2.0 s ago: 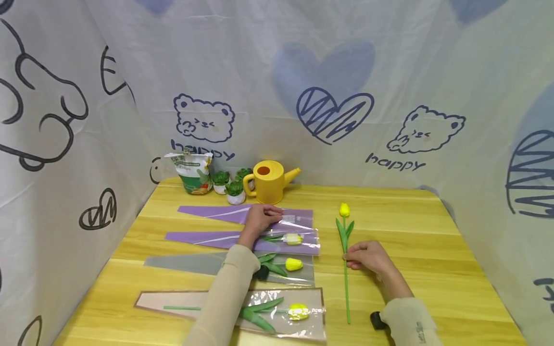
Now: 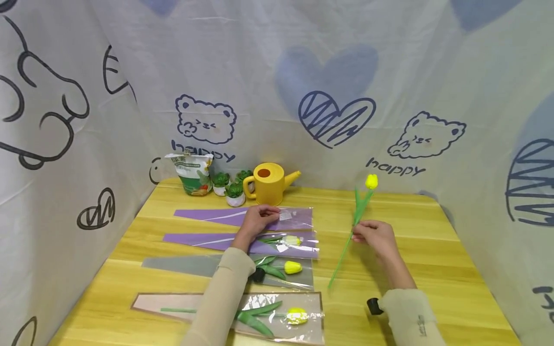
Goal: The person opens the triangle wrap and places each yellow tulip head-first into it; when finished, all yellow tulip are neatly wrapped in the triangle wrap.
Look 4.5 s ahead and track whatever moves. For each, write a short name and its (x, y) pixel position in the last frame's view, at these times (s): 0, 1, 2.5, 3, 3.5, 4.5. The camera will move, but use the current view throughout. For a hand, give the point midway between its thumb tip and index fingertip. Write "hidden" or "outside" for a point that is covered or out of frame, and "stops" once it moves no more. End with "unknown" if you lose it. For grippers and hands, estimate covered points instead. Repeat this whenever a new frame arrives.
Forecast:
yellow tulip with green stem: (354, 229) (377, 207) (341, 214) (328, 216) (320, 215) (314, 215)
right hand: (349, 223) (362, 207) (329, 213) (320, 216) (313, 216) (306, 216)

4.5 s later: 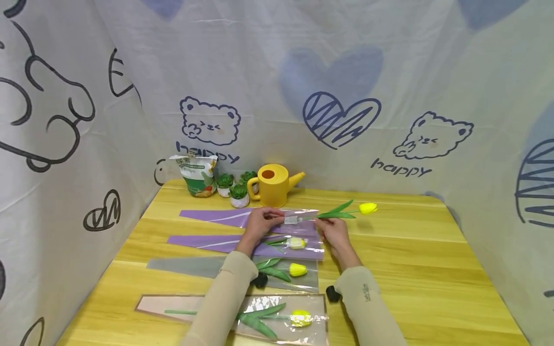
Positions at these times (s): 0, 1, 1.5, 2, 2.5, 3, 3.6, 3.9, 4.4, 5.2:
yellow tulip with green stem: (319, 216) (316, 222) (316, 222) (316, 222) (316, 224) (314, 221) (307, 222) (301, 221) (295, 220) (293, 221)
right hand: (311, 217) (321, 217) (359, 208) (350, 219) (348, 222) (347, 220) (338, 220) (331, 219) (320, 217) (314, 220)

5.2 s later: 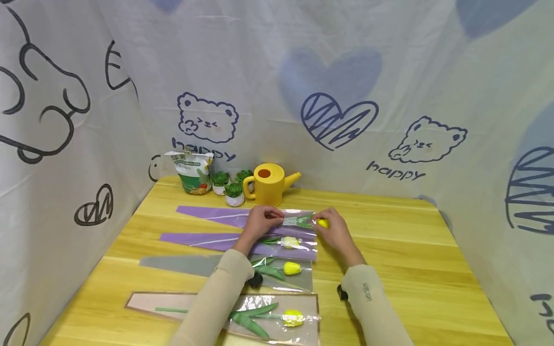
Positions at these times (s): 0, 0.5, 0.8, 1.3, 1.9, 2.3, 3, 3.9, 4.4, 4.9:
right hand: (309, 220) (325, 218) (325, 221) (322, 220) (314, 217) (310, 218) (303, 222) (307, 219) (313, 214) (309, 218)

